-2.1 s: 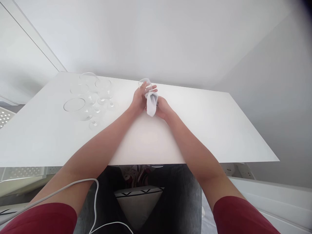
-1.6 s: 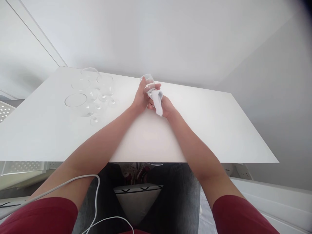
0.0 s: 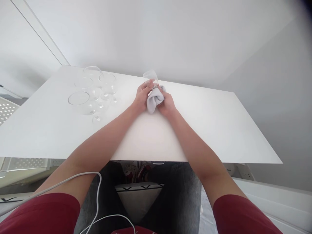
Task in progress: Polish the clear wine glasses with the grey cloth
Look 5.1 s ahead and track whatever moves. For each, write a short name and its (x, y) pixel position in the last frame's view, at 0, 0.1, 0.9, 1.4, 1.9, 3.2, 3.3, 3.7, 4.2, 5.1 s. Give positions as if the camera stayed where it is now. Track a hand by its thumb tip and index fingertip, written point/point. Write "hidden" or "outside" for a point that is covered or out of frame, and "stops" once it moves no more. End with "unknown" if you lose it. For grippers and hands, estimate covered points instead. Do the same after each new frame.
grey cloth: (155, 99) (156, 97) (164, 91) (162, 94) (159, 93) (175, 91) (175, 91) (177, 90) (169, 92) (171, 91)
clear wine glass: (152, 82) (153, 81) (148, 85) (145, 79) (146, 75) (158, 87) (158, 87) (157, 88) (155, 89) (157, 90)
left hand: (154, 78)/(155, 81) (155, 79)/(156, 79) (160, 84)/(153, 82) (157, 83)/(151, 82) (149, 76)/(151, 77) (162, 89)/(157, 80) (163, 91)/(157, 81) (161, 92)/(157, 82) (157, 88)/(152, 80) (159, 94)/(157, 84)
right hand: (156, 83)/(154, 91) (163, 81)/(158, 88) (161, 83)/(162, 84) (157, 86)/(156, 91) (155, 87)/(157, 87) (171, 81)/(171, 85) (174, 80)/(171, 85) (177, 80)/(173, 85) (176, 80)/(168, 85) (177, 78)/(169, 84)

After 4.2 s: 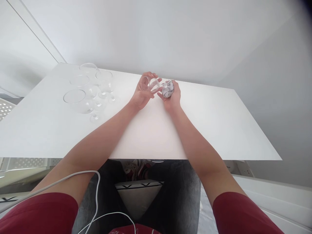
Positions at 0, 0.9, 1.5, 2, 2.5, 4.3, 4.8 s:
grey cloth: (168, 89) (169, 88) (167, 89) (162, 91) (147, 103) (178, 112) (125, 94)
clear wine glass: (153, 86) (155, 88) (153, 87) (151, 79) (155, 84) (196, 92) (196, 92)
left hand: (155, 85)/(150, 77) (157, 91)/(154, 81) (155, 86)/(153, 78) (155, 80)/(150, 73) (162, 87)/(156, 75) (151, 84)/(151, 91) unknown
right hand: (174, 77)/(166, 83) (175, 75)/(167, 82) (172, 76)/(165, 82) (158, 86)/(158, 91) (149, 103)/(148, 103) (179, 105)/(179, 107) (118, 92)/(112, 76)

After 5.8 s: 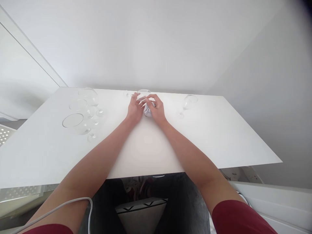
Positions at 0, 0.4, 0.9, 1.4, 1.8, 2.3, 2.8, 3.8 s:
grey cloth: (149, 109) (151, 106) (147, 104) (150, 103) (153, 99) (146, 98) (143, 101) (151, 103)
clear wine glass: (140, 96) (135, 97) (135, 99) (135, 99) (136, 98) (132, 96) (137, 97) (146, 100)
left hand: (135, 92)/(139, 95) (130, 91)/(134, 95) (128, 92)/(133, 96) (124, 91)/(131, 97) (130, 90)/(133, 94) (130, 91)/(130, 94) (135, 92)/(135, 97) (145, 96)/(143, 94)
right hand: (146, 98)/(147, 100) (153, 98)/(153, 95) (149, 95)/(148, 100) (160, 91)/(158, 100) (164, 90)/(157, 98) (160, 92)/(152, 95) (140, 106)/(147, 104) (157, 96)/(153, 96)

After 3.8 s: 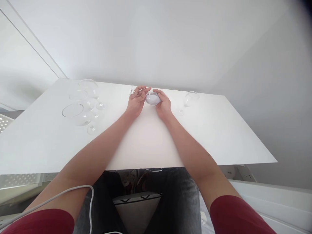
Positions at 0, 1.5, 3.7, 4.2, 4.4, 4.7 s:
grey cloth: (153, 98) hidden (157, 94) (163, 92) (166, 93) (162, 93)
clear wine glass: (147, 96) (145, 92) (159, 96) (162, 95) (164, 96) (158, 96)
left hand: (147, 90)/(144, 89) (149, 93)/(144, 89) (160, 102)/(155, 109) (159, 104)/(156, 110) (161, 105)/(157, 112) (158, 102)/(156, 108)

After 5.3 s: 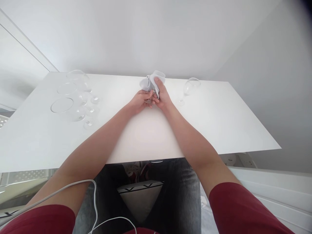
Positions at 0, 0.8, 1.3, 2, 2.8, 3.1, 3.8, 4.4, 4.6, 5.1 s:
grey cloth: (152, 83) (144, 100) (140, 103) (138, 104) (152, 97) (152, 97) (152, 99) (153, 101) (153, 106) (157, 109)
clear wine glass: (155, 84) (138, 84) (133, 84) (131, 85) (138, 81) (139, 82) (141, 79) (142, 78) (140, 79) (129, 81)
left hand: (157, 91)/(154, 98) (133, 72)/(145, 78) (121, 70)/(140, 80) (119, 69)/(135, 78) (129, 71)/(135, 72) (130, 72)/(137, 74) (133, 74)/(140, 73) (133, 74)/(139, 76) (137, 80)/(143, 76) (131, 76)/(137, 73)
right hand: (156, 74)/(151, 90) (137, 88)/(141, 96) (131, 90)/(137, 98) (133, 93)/(140, 96) (150, 81)/(150, 87) (156, 80)/(155, 88) unknown

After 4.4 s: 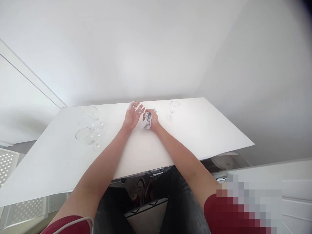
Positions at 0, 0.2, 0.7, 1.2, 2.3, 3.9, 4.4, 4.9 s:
grey cloth: (148, 120) (149, 124) (152, 126) (141, 129) (182, 128) (176, 125) (188, 135) (185, 133)
clear wine glass: (138, 109) (137, 111) (131, 113) (134, 117) (188, 114) stops
left hand: (131, 105)/(136, 104) (134, 109)/(138, 104) (130, 107)/(134, 103) (143, 112)/(143, 105) (150, 121)/(138, 124) (147, 137)/(134, 138) (145, 132)/(132, 136) (145, 131)/(132, 134)
right hand: (147, 110)/(147, 114) (149, 112)/(148, 117) (155, 115)/(156, 122) (143, 132)/(140, 125) (182, 131)/(183, 123) (179, 126)/(178, 130) (180, 134)/(177, 133) unknown

